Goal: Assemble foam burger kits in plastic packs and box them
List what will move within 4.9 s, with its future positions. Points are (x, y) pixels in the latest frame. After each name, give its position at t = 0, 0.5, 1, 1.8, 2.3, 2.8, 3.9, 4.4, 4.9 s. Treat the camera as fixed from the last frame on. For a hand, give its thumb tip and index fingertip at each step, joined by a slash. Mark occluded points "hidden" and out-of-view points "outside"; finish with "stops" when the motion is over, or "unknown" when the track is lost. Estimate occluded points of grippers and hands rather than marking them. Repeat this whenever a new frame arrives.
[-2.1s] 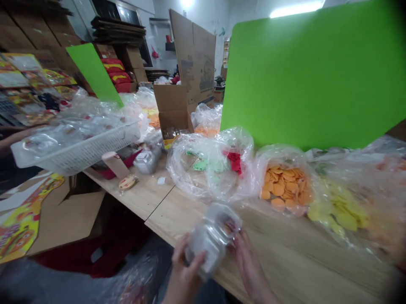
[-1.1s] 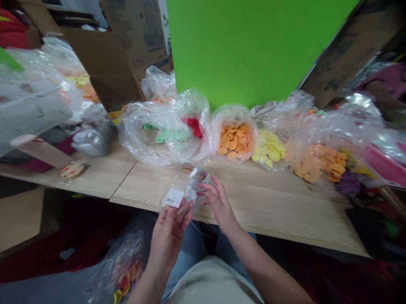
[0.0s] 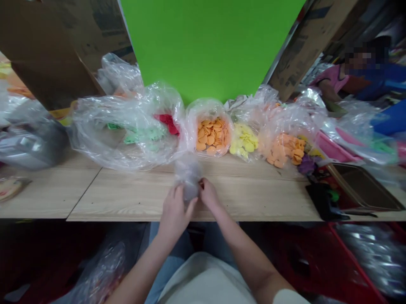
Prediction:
stack of clear plastic packs: (188, 179) (195, 180) (193, 181) (192, 182) (192, 182) (192, 182) (192, 182) (192, 182) (199, 175)
clear plastic clamshell pack: hidden hidden hidden hidden (273, 182) (304, 197) stops
clear plastic clamshell pack: hidden hidden hidden hidden hidden (268, 191) (293, 185) (284, 185) (285, 187)
clear plastic clamshell pack: hidden hidden hidden hidden (261, 185) (258, 181) (284, 184) (269, 184) (269, 184)
left hand: (197, 200)/(190, 187) (204, 203)/(208, 193) (211, 198)/(200, 182) (267, 202)/(262, 186) (271, 185)/(267, 182) (281, 187)/(278, 188) (247, 199)/(254, 181) (196, 204)/(193, 202) (204, 200)/(199, 199)
right hand: (199, 184)/(197, 183) (213, 183)/(209, 180) (210, 191)/(208, 173) (278, 198)/(274, 198) (291, 194)/(287, 195) (278, 202)/(277, 193) (285, 195)/(284, 184) (265, 191)/(269, 186) (218, 182)/(212, 179)

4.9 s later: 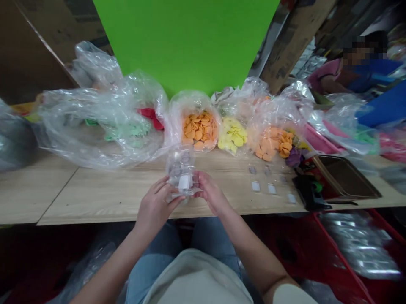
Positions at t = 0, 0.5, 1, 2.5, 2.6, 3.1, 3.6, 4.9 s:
stack of clear plastic packs: (181, 171) (180, 179) (180, 179) (180, 179) (180, 179) (161, 177) (114, 192) (93, 184)
clear plastic clamshell pack: hidden (233, 183) (228, 176) (239, 180) stops
clear plastic clamshell pack: hidden hidden (206, 174) (221, 176) stops
clear plastic clamshell pack: hidden hidden hidden (194, 168) (201, 169) (205, 176) stops
left hand: (182, 197)/(178, 196) (229, 192)/(229, 192) (215, 186)/(219, 182) (199, 184)/(205, 178) (206, 187)/(212, 181) (151, 195)/(144, 184) (117, 221)/(124, 209) (98, 201)/(94, 201)
right hand: (197, 178)/(192, 174) (241, 181)/(231, 179) (221, 190)/(226, 174) (225, 188)/(219, 181) (227, 189)/(220, 182) (162, 186)/(166, 171) (132, 192)/(134, 183) (148, 184)/(151, 187)

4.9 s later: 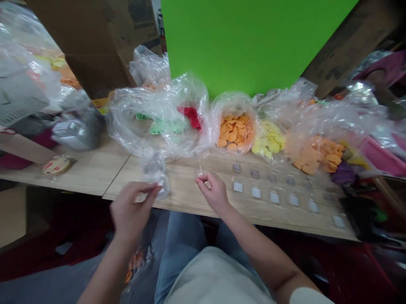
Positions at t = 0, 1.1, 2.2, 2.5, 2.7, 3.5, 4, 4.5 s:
stack of clear plastic packs: (154, 171) (151, 178) (113, 173) (114, 173) (111, 173) (115, 174) (77, 169) (60, 154)
clear plastic clamshell pack: (202, 171) (218, 177) stops
clear plastic clamshell pack: hidden (176, 171) (173, 180) stops
clear plastic clamshell pack: hidden hidden hidden hidden hidden (147, 177) (150, 179) (154, 181)
left hand: (159, 188)/(155, 187) (167, 202)/(168, 189) (110, 193)/(110, 191) (60, 171)/(52, 169) (58, 175)/(51, 173) (104, 199)/(111, 188) (81, 190)/(82, 188) (66, 179)/(66, 180)
right hand: (197, 179)/(197, 182) (182, 178)/(186, 165) (123, 190)/(121, 185) (116, 192)/(117, 189) (108, 191)/(111, 188) (122, 196)/(128, 177) (122, 190)/(125, 189) (123, 195)/(128, 187)

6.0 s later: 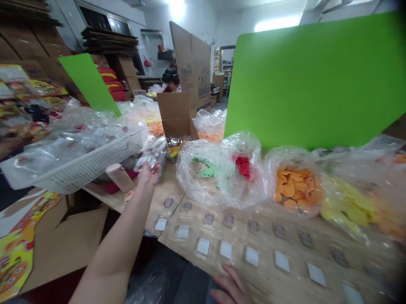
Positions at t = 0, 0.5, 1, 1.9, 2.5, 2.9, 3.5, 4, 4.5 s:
stack of clear plastic packs: (151, 157) (150, 165) (154, 169) (154, 169) (154, 169) hidden hidden hidden hidden
clear plastic clamshell pack: (280, 246) (280, 246) (280, 246) (280, 246) (278, 253) (260, 246) stops
clear plastic clamshell pack: (252, 241) (252, 241) (252, 241) (254, 238) (241, 238) (237, 235) stops
left hand: (151, 159)/(153, 158) (162, 169)/(158, 167) unknown
right hand: (221, 300)/(212, 296) (224, 301)/(211, 280) (202, 263)/(197, 247) (258, 279)/(253, 257) (283, 296)/(275, 282) outside/(329, 284) outside outside (390, 256)/(370, 246)

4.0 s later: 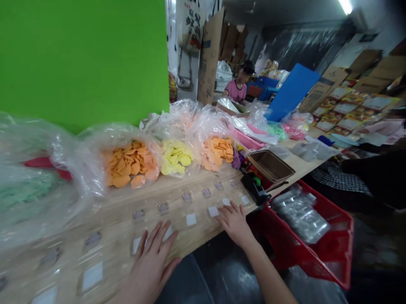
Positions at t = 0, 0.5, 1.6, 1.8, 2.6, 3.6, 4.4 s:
orange foam disc: hidden hidden hidden hidden (117, 175) (192, 225) (198, 226)
left hand: (174, 256)/(179, 234) (124, 257)/(130, 237) (113, 157)/(115, 145) (112, 159)/(115, 147) (106, 168)/(119, 164) (198, 223)/(197, 215) (204, 222)/(203, 218)
right hand: (219, 217)/(218, 212) (164, 191)/(159, 190) (138, 147)/(147, 145) (137, 147)/(146, 147) (113, 166)/(118, 160) (242, 196)/(242, 192) (227, 199)/(226, 196)

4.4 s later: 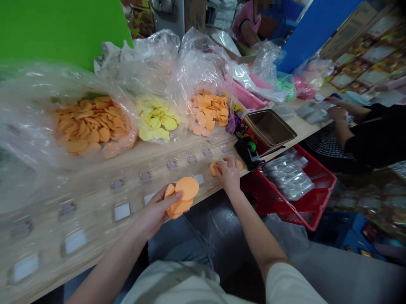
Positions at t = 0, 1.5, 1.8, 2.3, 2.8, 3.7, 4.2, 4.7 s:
orange foam disc: hidden (150, 210) (149, 205) (148, 197) stops
orange foam disc: (180, 197) (125, 216) (102, 224) (108, 217) stops
handful of orange foam discs: hidden hidden hidden hidden hidden hidden (110, 137) (156, 156)
left hand: (183, 195)/(184, 190) (131, 216)/(129, 211) (93, 225)/(99, 217) (86, 231)/(89, 216) (60, 179)/(65, 161) (96, 156)/(92, 149) (81, 144)/(86, 141) unknown
right hand: (214, 168)/(214, 165) (148, 208)/(149, 194) (145, 204)/(142, 200) (115, 216)/(111, 211) (82, 132)/(84, 127) (113, 139)/(112, 132) (102, 125)/(109, 124) (155, 148)/(157, 147)

